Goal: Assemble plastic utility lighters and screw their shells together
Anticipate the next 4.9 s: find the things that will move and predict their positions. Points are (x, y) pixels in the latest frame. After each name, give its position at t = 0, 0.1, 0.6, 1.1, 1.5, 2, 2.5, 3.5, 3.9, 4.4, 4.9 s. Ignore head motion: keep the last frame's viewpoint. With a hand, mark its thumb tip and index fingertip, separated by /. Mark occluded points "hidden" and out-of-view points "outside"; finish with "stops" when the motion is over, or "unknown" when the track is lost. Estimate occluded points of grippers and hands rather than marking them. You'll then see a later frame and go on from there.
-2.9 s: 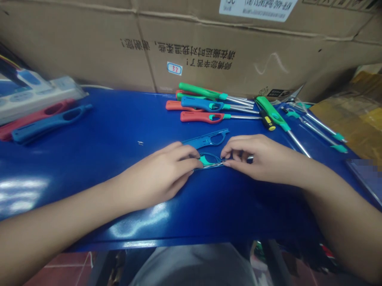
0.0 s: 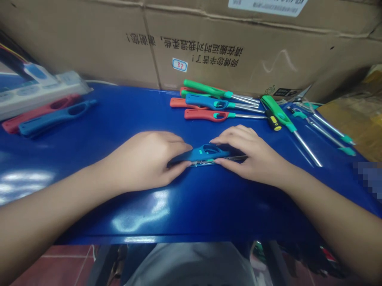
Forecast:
blue lighter shell cover half: (196, 153) (196, 154) (196, 154) (198, 155) (197, 152) (198, 152) (199, 154) (194, 140) stops
left hand: (188, 163)/(192, 157) (187, 163)/(191, 156) (188, 164)/(192, 155) (188, 163)/(193, 155) (188, 162)/(191, 153) (189, 160)/(192, 151) (192, 164)/(195, 152) (197, 164)/(203, 160) (196, 165)/(208, 161) stops
right hand: (217, 160)/(211, 147) (217, 160)/(211, 149) (216, 160)/(214, 157) (216, 159)/(213, 157) (219, 155)/(214, 154) (218, 157)/(215, 154) (216, 159)/(218, 157) (222, 162)/(218, 167) (222, 163)/(215, 168) (222, 163)/(219, 173) (221, 163)/(220, 174)

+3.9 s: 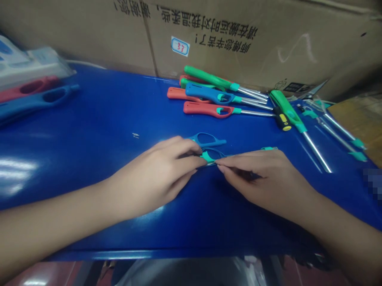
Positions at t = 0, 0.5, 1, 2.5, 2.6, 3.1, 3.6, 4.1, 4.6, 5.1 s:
right hand: (225, 168)/(216, 173) (225, 168)/(221, 179) (224, 168)/(222, 181) (224, 172)/(227, 185) (225, 173)/(227, 187) (226, 171)/(224, 182) (227, 171)/(234, 190) (227, 173)/(231, 189) (228, 172)/(233, 188) (226, 173)/(225, 185)

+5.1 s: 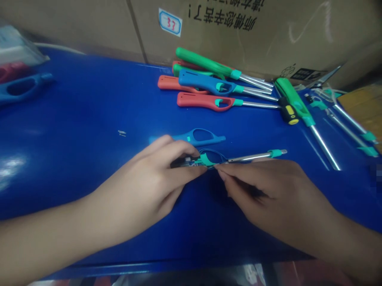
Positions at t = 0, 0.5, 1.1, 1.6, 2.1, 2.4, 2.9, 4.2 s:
left hand: (186, 174)/(212, 171) (187, 176)/(212, 171) (187, 175)/(212, 171) (186, 153)/(196, 139) (177, 151)/(178, 136) (188, 157)/(189, 147) (195, 177)/(208, 170) (192, 173)/(206, 173)
right hand: (226, 176)/(224, 188) (225, 173)/(226, 190) (226, 174)/(227, 191) (232, 142)/(224, 135) (229, 146)/(224, 141) (227, 166)/(222, 161) (228, 178)/(222, 178) (226, 177)/(225, 178)

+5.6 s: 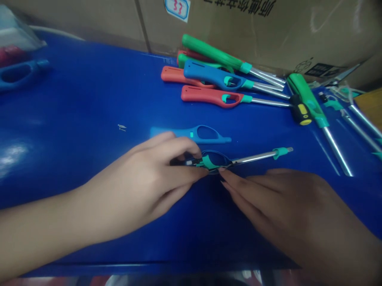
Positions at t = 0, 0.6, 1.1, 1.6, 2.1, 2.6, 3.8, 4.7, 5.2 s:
left hand: (195, 177)/(212, 177) (196, 176)/(213, 177) (193, 179)/(209, 177) (194, 176)/(210, 176) (194, 177)/(213, 174) (196, 177)/(210, 176) (188, 178)/(188, 174) (194, 176)/(192, 177) (191, 175)/(189, 178)
right hand: (259, 189)/(224, 184) (242, 181)/(222, 172) (239, 176)/(222, 169) (238, 178)/(228, 180) (236, 173)/(227, 177) (236, 176)/(228, 173) (230, 165)/(229, 166) (228, 168)/(231, 168) (231, 166)/(231, 167)

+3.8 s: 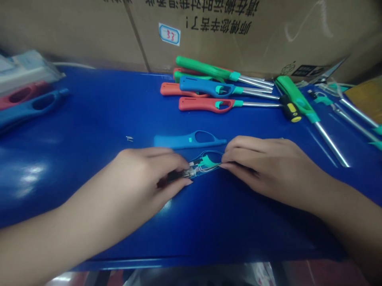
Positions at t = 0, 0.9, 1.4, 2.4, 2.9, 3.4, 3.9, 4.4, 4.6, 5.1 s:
left hand: (189, 177)/(189, 175) (193, 175)/(192, 177) (190, 174)/(190, 177) (192, 179)/(209, 170) (184, 149)/(189, 137) (194, 177)/(211, 169) (191, 176)/(209, 168) (190, 174)/(212, 166) stops
right hand: (226, 164)/(226, 165) (224, 167)/(228, 167) (227, 165)/(228, 166) (229, 161)/(223, 164) (231, 143)/(226, 139) (222, 163)/(219, 165) (224, 161)/(221, 165) (228, 166)/(220, 169) stops

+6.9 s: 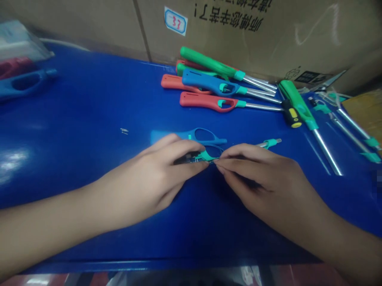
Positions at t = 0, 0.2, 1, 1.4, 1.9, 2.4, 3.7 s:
blue lighter shell cover half: (189, 137) (189, 137) (189, 137) (189, 137) (188, 141) (188, 140) (194, 162)
left hand: (188, 172)/(211, 165) (187, 172)/(210, 165) (183, 173)/(208, 166) (186, 172)/(212, 168) (174, 144)/(183, 132) (174, 147)/(176, 135) (183, 178)/(188, 160)
right hand: (226, 168)/(213, 171) (226, 168)/(213, 169) (222, 169)/(213, 173) (235, 148)/(223, 144) (230, 146)/(226, 142) (227, 147)/(226, 144) (231, 167)/(228, 164)

